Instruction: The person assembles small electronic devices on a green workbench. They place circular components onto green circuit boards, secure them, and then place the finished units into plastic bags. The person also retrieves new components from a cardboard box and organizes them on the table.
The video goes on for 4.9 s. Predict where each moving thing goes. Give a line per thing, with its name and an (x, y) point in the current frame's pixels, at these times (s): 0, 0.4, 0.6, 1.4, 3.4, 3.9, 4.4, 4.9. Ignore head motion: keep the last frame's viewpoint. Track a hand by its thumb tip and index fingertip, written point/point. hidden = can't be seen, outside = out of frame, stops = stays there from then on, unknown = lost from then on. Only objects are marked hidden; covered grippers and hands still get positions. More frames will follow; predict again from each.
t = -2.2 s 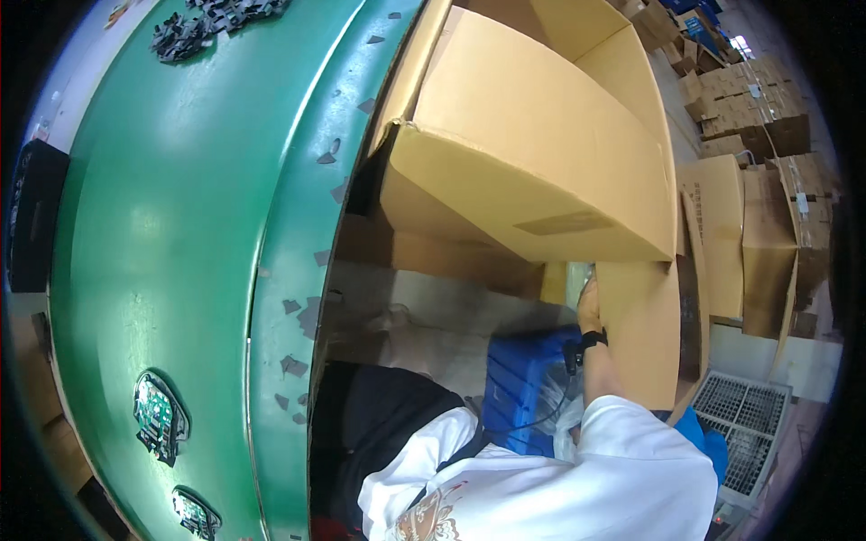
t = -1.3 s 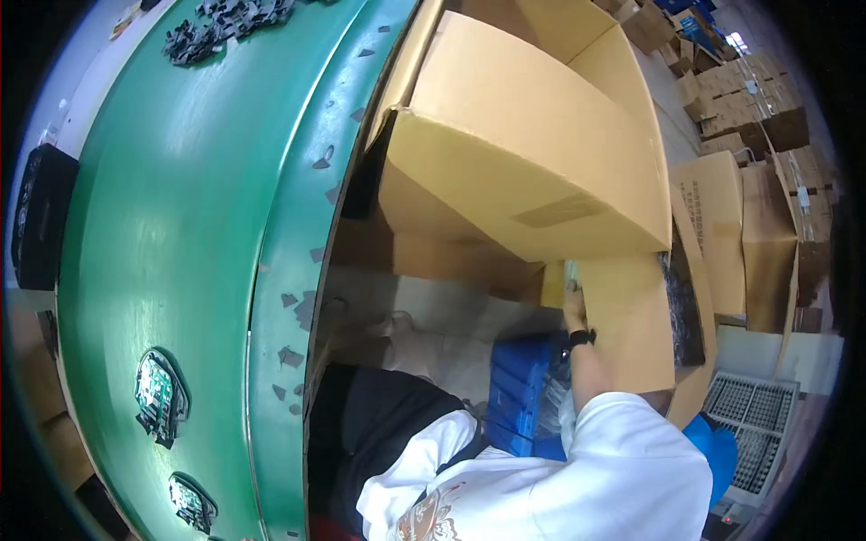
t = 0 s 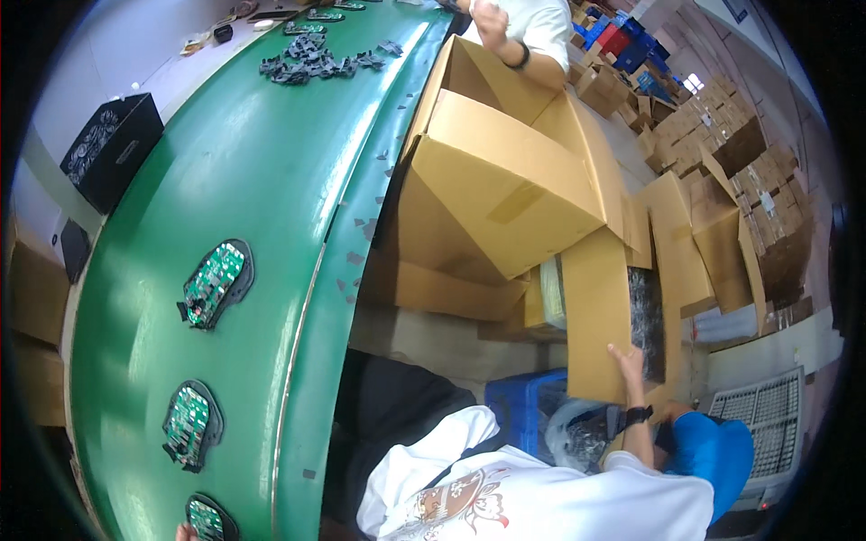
black mouse base with green circuit board: (216, 284) (216, 284) (216, 284) (177, 317) (124, 359) stops
black mouse base with green circuit board: (210, 519) (214, 522) (217, 522) outside (197, 513) (195, 507) (191, 513) (198, 517)
handful of scroll wheels: hidden hidden hidden hidden (135, 110) (133, 361) (149, 423) (160, 427)
left hand: (190, 536)/(183, 527) (199, 539)/(189, 528) outside/(190, 536) (232, 513)/(197, 494) (258, 498)/(206, 482) (261, 502)/(220, 474) (260, 503)/(216, 476) (267, 514)/(228, 484)
right hand: (610, 347)/(612, 342) (607, 341)/(611, 334) (607, 334)/(619, 326) (207, 325)/(164, 319) (113, 111)/(120, 111) (120, 372)/(130, 366) (180, 421)/(126, 415) (191, 448)/(158, 447)

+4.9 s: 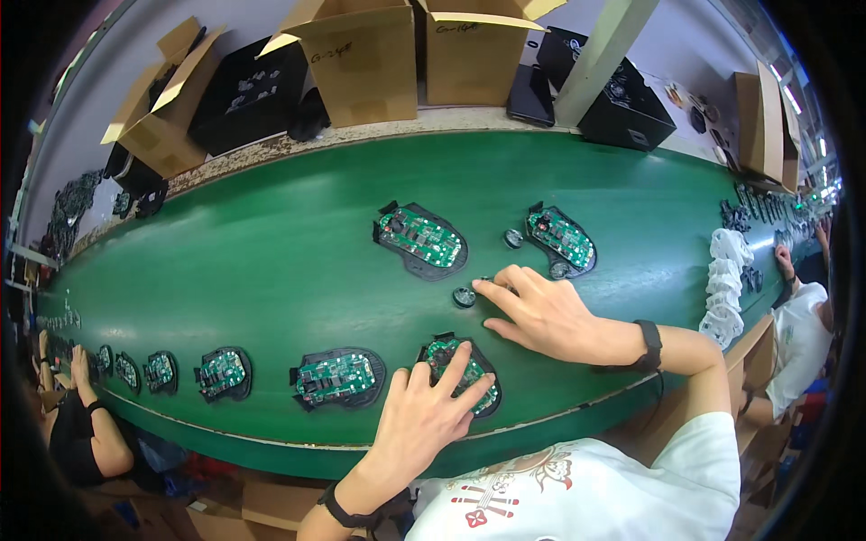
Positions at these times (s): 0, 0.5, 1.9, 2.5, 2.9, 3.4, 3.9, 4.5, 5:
black mouse base with green circuit board: (459, 375) (515, 327) stops
clear plastic bag of scroll wheels: hidden hidden outside outside (325, 533) outside outside (340, 457) (309, 422)
handful of scroll wheels: (503, 289) (479, 297) hidden hidden (552, 242) stops
left hand: (459, 412)/(489, 377) (458, 404)/(478, 365) (500, 359)/(500, 332) (479, 432)/(477, 405) (465, 437)/(465, 410) (436, 423)/(432, 393) (325, 468)/(298, 454) (445, 437)/(422, 407) (376, 423)/(266, 400)
right hand: (493, 325)/(477, 289) (495, 313)/(483, 298) (372, 467)/(342, 469) (355, 524)/(324, 521) (338, 521)/(319, 517) (307, 530)/(307, 524) (277, 540)/(272, 536) unknown

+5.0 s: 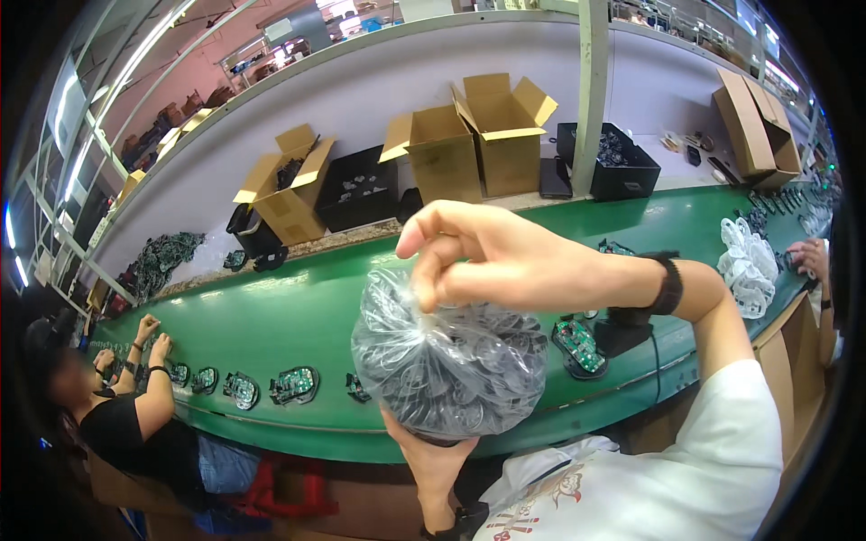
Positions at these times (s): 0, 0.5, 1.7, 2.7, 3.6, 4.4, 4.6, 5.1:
black mouse base with green circuit board: (618, 257) (618, 257) (618, 257) (618, 257) (618, 257) (638, 259) (615, 262) (534, 269)
black mouse base with green circuit board: (535, 269) (535, 269) (535, 269) (535, 269) (553, 269) (448, 272) stops
black mouse base with green circuit board: (579, 345) (579, 345) (579, 345) (579, 345) (579, 345) (579, 345) (579, 345) (515, 319)
black mouse base with green circuit board: hidden hidden hidden (510, 361) (482, 365) stops
clear plastic bag of scroll wheels: (449, 358) (475, 314) (655, 127) (627, 129) stops
handful of scroll wheels: (600, 283) (600, 283) (600, 283) (600, 283) (598, 291) (502, 290) stops
left hand: (476, 430)/(383, 403) (501, 413)/(393, 379) (472, 373)/(444, 337) (508, 381)/(516, 352) (556, 306)/(566, 273) (587, 357)/(599, 325) (599, 342)/(606, 315) (496, 318)/(503, 292)
right hand: (439, 303)/(417, 248) (533, 267)/(513, 216) (662, 86)/(664, 84) (626, 265)/(615, 242) (609, 299)/(594, 262) (657, 286)/(642, 252) (632, 288)/(618, 255) (566, 291)/(552, 259)

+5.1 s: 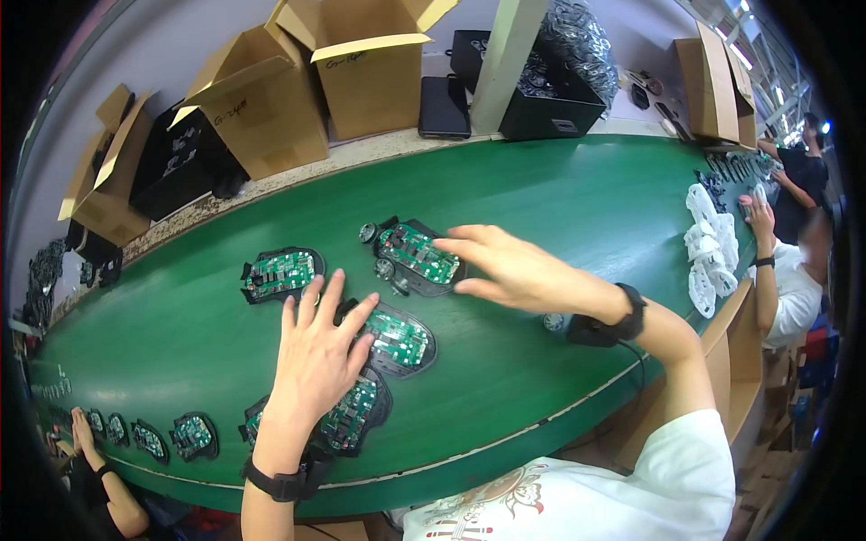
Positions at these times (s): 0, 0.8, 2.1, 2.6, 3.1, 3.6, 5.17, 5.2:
black mouse base with green circuit board: (395, 338) (470, 387) (477, 368) (482, 369) (483, 373) (479, 374) (570, 282) (567, 279)
black mouse base with green circuit board: (352, 410) (352, 410) (352, 410) (352, 410) (352, 410) (352, 410) (365, 396) (366, 396)
scroll wheel: (555, 322) (512, 343) (466, 357) (464, 367) (463, 375) (461, 375) (543, 271) (541, 269)
left hand: (367, 338)/(373, 298) (446, 420)/(474, 373) (463, 422)/(485, 386) (466, 421)/(485, 388) (431, 431)/(479, 397) (433, 432)/(481, 397) (380, 451)/(373, 401) (380, 450)/(373, 401)
right hand: (470, 291)/(448, 244) (535, 353)/(519, 347) (505, 384)/(476, 353) (506, 383)/(477, 358) (515, 411)/(517, 401) (503, 411)/(508, 408) (558, 335)/(571, 303) (555, 332)/(569, 299)

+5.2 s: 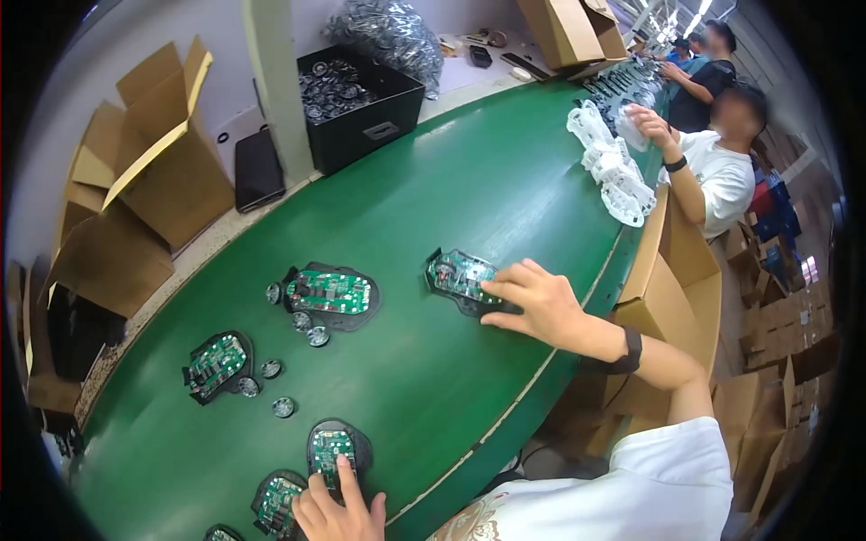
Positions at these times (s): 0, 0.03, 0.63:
black mouse base with green circuit board: (470, 281) (467, 279) (466, 300)
black mouse base with green circuit board: (336, 456) (337, 455) (363, 453)
scroll wheel: (444, 275) (441, 273) (438, 295)
left hand: (377, 498)/(343, 460) (376, 496)/(344, 459) (392, 499)/(370, 453)
right hand: (489, 323)/(489, 288) (486, 322)/(485, 285) (484, 338)/(477, 271)

